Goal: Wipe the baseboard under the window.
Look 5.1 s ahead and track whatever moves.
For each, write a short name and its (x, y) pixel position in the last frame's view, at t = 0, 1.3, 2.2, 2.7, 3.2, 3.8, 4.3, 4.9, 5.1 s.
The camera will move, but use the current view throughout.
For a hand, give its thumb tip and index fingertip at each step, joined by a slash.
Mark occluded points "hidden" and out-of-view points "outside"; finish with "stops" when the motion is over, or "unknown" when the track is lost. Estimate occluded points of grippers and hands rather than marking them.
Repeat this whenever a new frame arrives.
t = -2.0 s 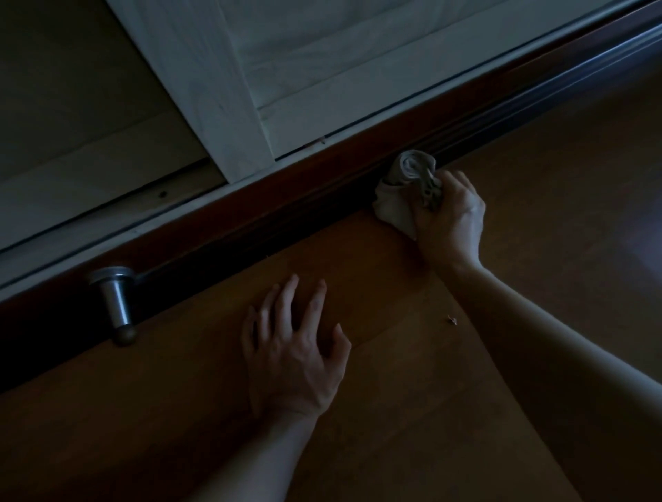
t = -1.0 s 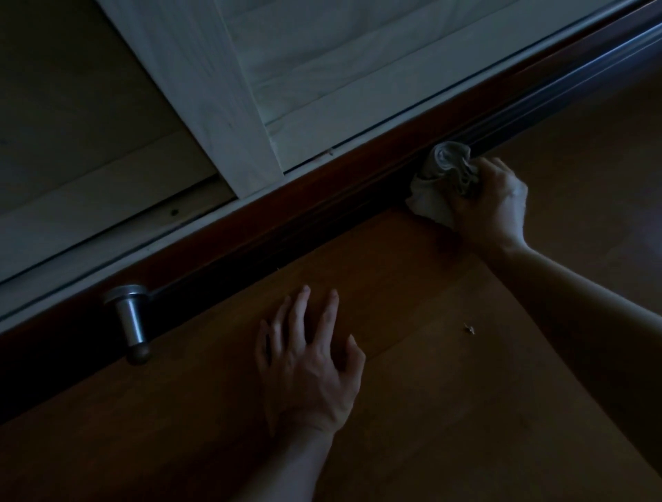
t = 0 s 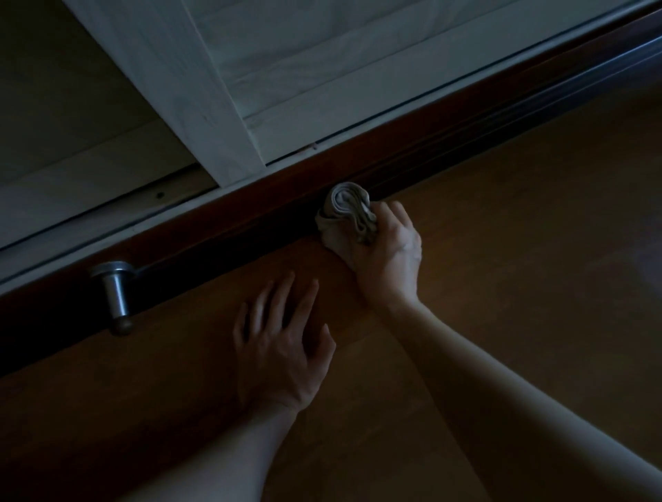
rolled gray cleaning cloth: (344, 217) (459, 165) (527, 134) (502, 147) (540, 128) (568, 114) (570, 114) (434, 178) (450, 172)
left hand: (325, 326)/(311, 283) (333, 317)/(317, 273) (510, 266)/(468, 223) (518, 254)/(478, 215) (521, 252)/(482, 214) (525, 251)/(487, 212) (524, 253)/(484, 212) (501, 274)/(471, 232) (500, 273)/(470, 236)
right hand: (345, 226)/(357, 214) (474, 167)/(479, 162) (547, 132)/(529, 142) (524, 144)/(507, 145) (560, 126)/(542, 129) (582, 117)/(585, 116) (586, 115)/(586, 121) (445, 182)/(454, 178) (465, 172)/(455, 172)

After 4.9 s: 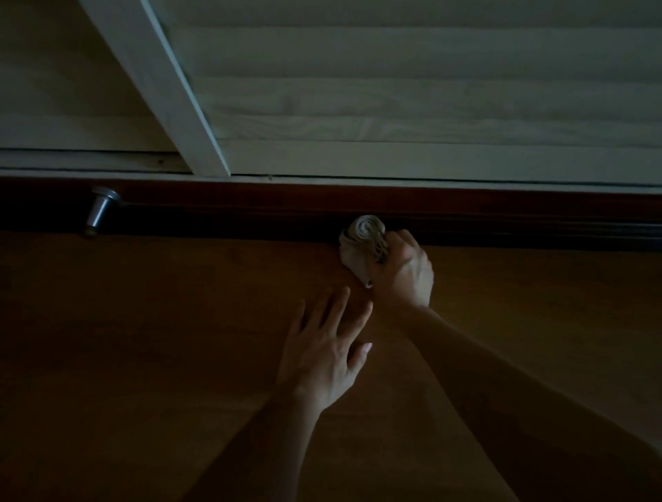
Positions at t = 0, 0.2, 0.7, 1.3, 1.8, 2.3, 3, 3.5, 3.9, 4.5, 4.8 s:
rolled gray cleaning cloth: (362, 244) (366, 244) (481, 247) (519, 248) (518, 247) (528, 249) (566, 250) (610, 253) (603, 252) (473, 244) (495, 244)
left hand: (370, 342)/(369, 299) (370, 342)/(368, 302) (434, 332)/(430, 289) (497, 340)/(486, 290) (487, 343)/(477, 297) (489, 341)/(482, 293) (495, 340)/(486, 292) (495, 338)/(486, 292) (498, 339)/(487, 292) (479, 344)/(463, 311) (479, 340)/(469, 304)
right hand: (366, 250)/(381, 252) (362, 247)/(381, 248) (489, 255)/(500, 253) (529, 250)/(528, 256) (526, 247)/(525, 255) (535, 250)/(539, 252) (578, 258)/(587, 257) (621, 259)/(628, 258) (612, 258)/(619, 260) (475, 250)/(483, 253) (497, 251)/(506, 254)

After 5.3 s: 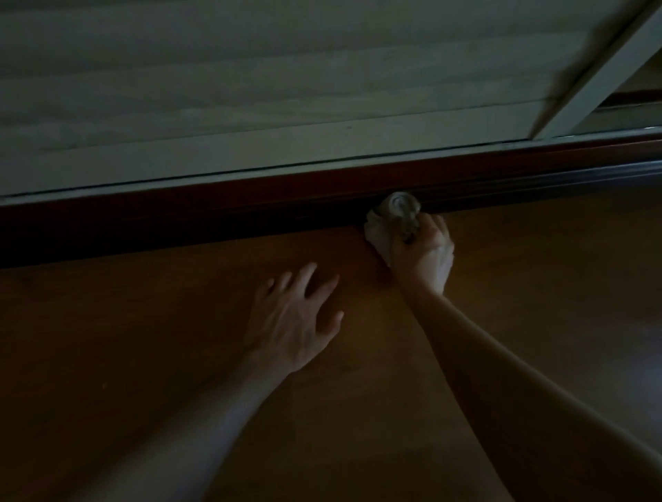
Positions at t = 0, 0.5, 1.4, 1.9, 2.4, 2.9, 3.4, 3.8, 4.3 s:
rolled gray cleaning cloth: (391, 221) (412, 220) (416, 220) (451, 217) (430, 218) (488, 210) (433, 216) (380, 222) (485, 212)
left hand: (343, 310)/(334, 270) (400, 321)/(376, 271) (398, 318)/(376, 272) (397, 314)/(375, 273) (388, 314)/(373, 277) (387, 312)/(372, 278) (383, 314)/(371, 280) (376, 314)/(367, 288) (424, 286)/(415, 263)
right hand: (393, 224)/(405, 229) (420, 225)/(426, 225) (425, 226)/(436, 223) (460, 220)/(467, 221) (439, 223)/(450, 220) (499, 216)/(506, 216) (440, 219)/(448, 223) (377, 225)/(394, 228) (494, 217)/(502, 215)

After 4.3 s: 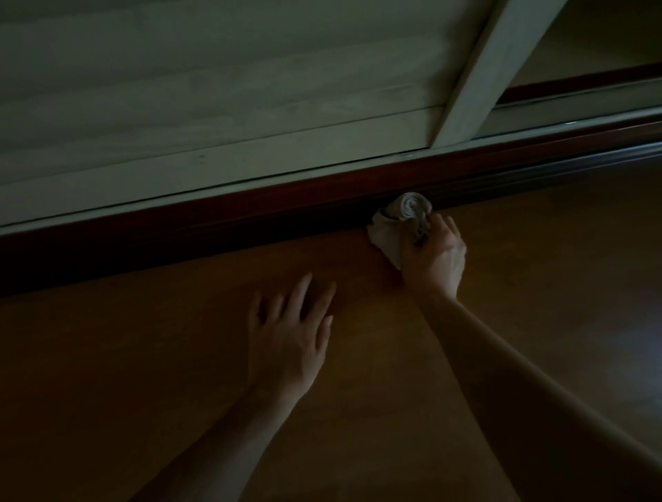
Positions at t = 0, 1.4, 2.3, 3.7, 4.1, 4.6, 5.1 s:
rolled gray cleaning cloth: (399, 224) (437, 215) (440, 213) (470, 206) (531, 196) (568, 187) (554, 191)
left hand: (327, 313)/(326, 285) (386, 298)/(376, 267) (384, 300)/(382, 264) (385, 300)/(383, 264) (385, 301)/(384, 263) (388, 300)/(384, 263) (385, 299)/(376, 269)
right hand: (408, 229)/(419, 225) (443, 221)/(453, 217) (446, 221)/(456, 214) (477, 211)/(485, 206) (540, 202)/(544, 201) (580, 196)/(584, 191) (567, 195)/(565, 197)

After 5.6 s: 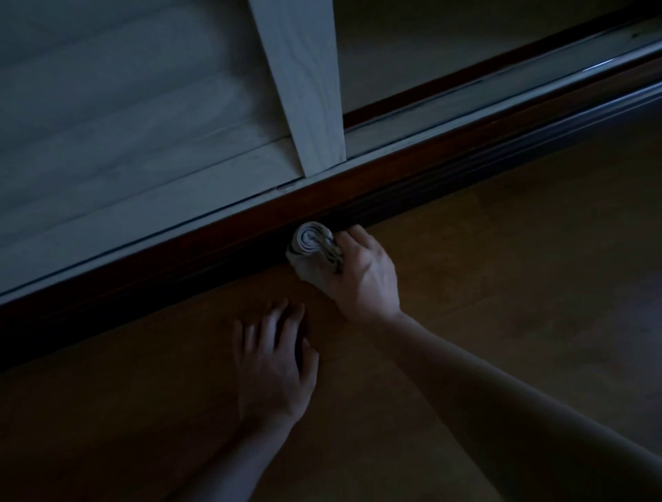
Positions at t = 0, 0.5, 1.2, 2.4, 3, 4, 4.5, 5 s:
rolled gray cleaning cloth: (313, 253) (458, 192) (478, 185) (545, 160) (574, 148) (544, 161) (494, 178) (607, 136)
left hand: (304, 342)/(297, 311) (438, 318)/(428, 261) (432, 329)/(442, 268) (467, 282)/(468, 245) (467, 281)/(466, 245) (466, 285)/(465, 246) (464, 286)/(465, 247) (553, 257)/(556, 217)
right hand: (310, 260)/(330, 251) (469, 199)/(477, 196) (484, 193)/(493, 182) (552, 166)/(561, 156) (584, 150)/(590, 145) (552, 167)/(562, 153) (494, 178)/(502, 179) (617, 142)/(624, 132)

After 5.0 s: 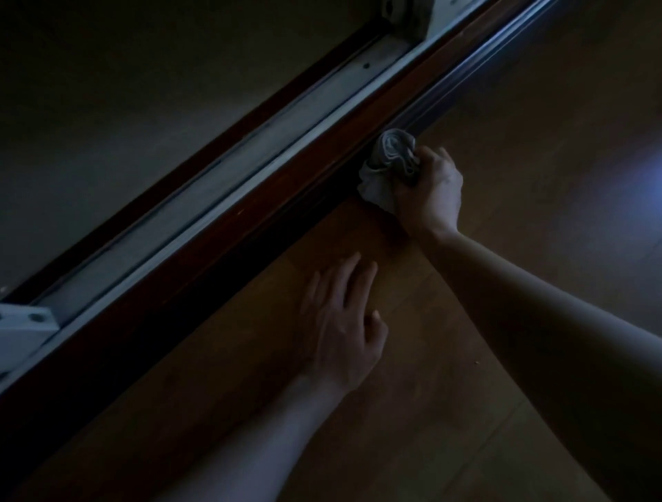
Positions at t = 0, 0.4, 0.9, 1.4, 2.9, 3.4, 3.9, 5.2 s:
rolled gray cleaning cloth: (388, 167) (415, 143) (394, 162) (435, 126) hidden hidden (390, 169) (468, 99)
left hand: (373, 313)/(367, 266) (398, 288)/(386, 243) stops
right hand: (396, 172)/(402, 158) (420, 148)/(426, 138) (398, 162)/(403, 160) (443, 130)/(448, 117) unknown

